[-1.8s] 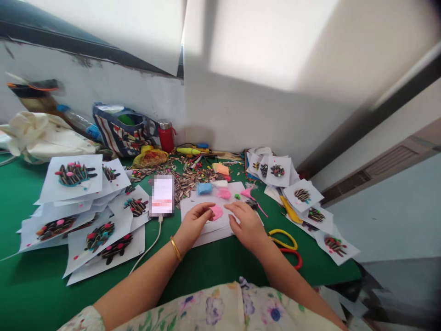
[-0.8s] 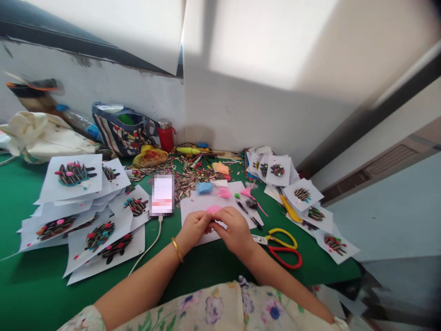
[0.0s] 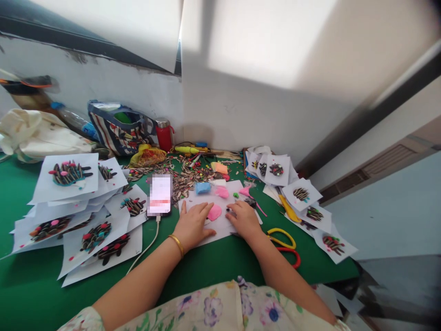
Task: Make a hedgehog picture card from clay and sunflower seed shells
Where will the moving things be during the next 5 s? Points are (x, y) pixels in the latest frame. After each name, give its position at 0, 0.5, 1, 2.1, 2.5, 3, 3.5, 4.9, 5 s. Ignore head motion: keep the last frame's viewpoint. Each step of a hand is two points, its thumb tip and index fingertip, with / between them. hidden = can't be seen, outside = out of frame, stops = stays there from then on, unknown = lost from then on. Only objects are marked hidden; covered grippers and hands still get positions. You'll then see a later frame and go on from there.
right hand: (229, 213)/(227, 208) (236, 219)/(227, 208) (237, 217)/(227, 207) (241, 225)/(230, 217) (239, 226)/(230, 213) stops

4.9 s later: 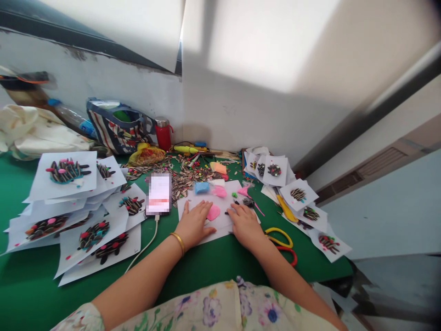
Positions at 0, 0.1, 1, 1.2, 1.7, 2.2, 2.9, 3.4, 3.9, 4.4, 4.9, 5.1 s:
pink plastic clay knife: (258, 207) (258, 207) (258, 207) (258, 207) (258, 207) (258, 207) (255, 200) (239, 210) (229, 213) (227, 212) (236, 205) (236, 207)
right hand: (236, 224)/(228, 211) (235, 223)/(227, 209) (236, 224)/(224, 214) (236, 224)/(225, 213) (244, 218)/(233, 205) (237, 218)/(227, 207) (262, 206)/(262, 206) (246, 215)/(241, 206) (234, 218)/(229, 210) (230, 218)/(228, 209) (241, 216)/(237, 207) (239, 212)/(236, 209)

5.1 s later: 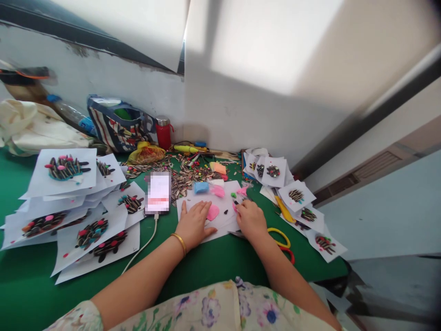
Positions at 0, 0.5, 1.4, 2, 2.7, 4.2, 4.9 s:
small black clay piece: (226, 211) (223, 213) (218, 215) (217, 216) (217, 216) hidden hidden
right hand: (238, 212)/(235, 209) (227, 215)/(225, 215) (221, 218)/(219, 216) (219, 218)/(217, 217) (220, 219)/(216, 216) (231, 218)/(225, 213) (232, 222)/(226, 212)

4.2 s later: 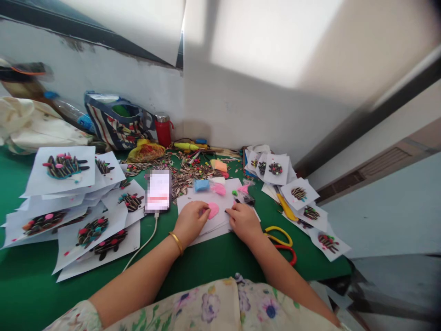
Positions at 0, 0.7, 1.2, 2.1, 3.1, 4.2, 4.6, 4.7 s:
right hand: (232, 216)/(226, 211) (233, 221)/(227, 210) (235, 220)/(228, 208) (224, 216)/(223, 216) (228, 224)/(219, 217) (229, 227)/(220, 220) (227, 226)/(219, 215) (227, 226)/(218, 216)

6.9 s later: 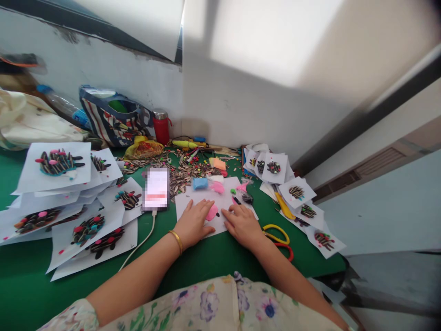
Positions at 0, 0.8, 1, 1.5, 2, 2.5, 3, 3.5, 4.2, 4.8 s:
right hand: (227, 221)/(223, 211) (229, 225)/(225, 214) (227, 225)/(223, 212) (225, 226)/(223, 212) (227, 224)/(223, 216) (221, 220)/(220, 219) (215, 222)/(216, 221) (218, 225)/(213, 220) stops

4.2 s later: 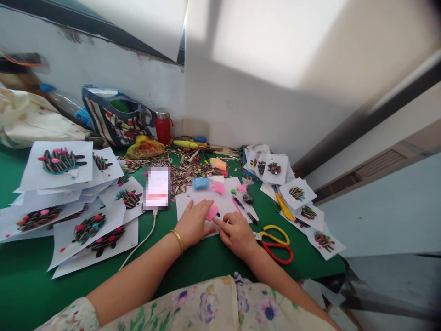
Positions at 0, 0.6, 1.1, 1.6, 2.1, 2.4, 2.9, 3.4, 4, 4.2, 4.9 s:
pink plastic clay knife: (238, 207) (238, 207) (238, 207) (238, 207) (236, 204) (237, 201) (220, 218) (218, 218) (217, 217) (218, 217) (220, 214)
right hand: (220, 228)/(213, 221) (220, 227)/(213, 219) (223, 223)/(217, 213) (232, 217)/(229, 208) (240, 209)/(241, 210) (239, 206)/(239, 206) (227, 219)/(225, 220) (224, 221)/(218, 218) (224, 222)/(218, 217) (224, 221)/(218, 217) (227, 218)/(221, 214)

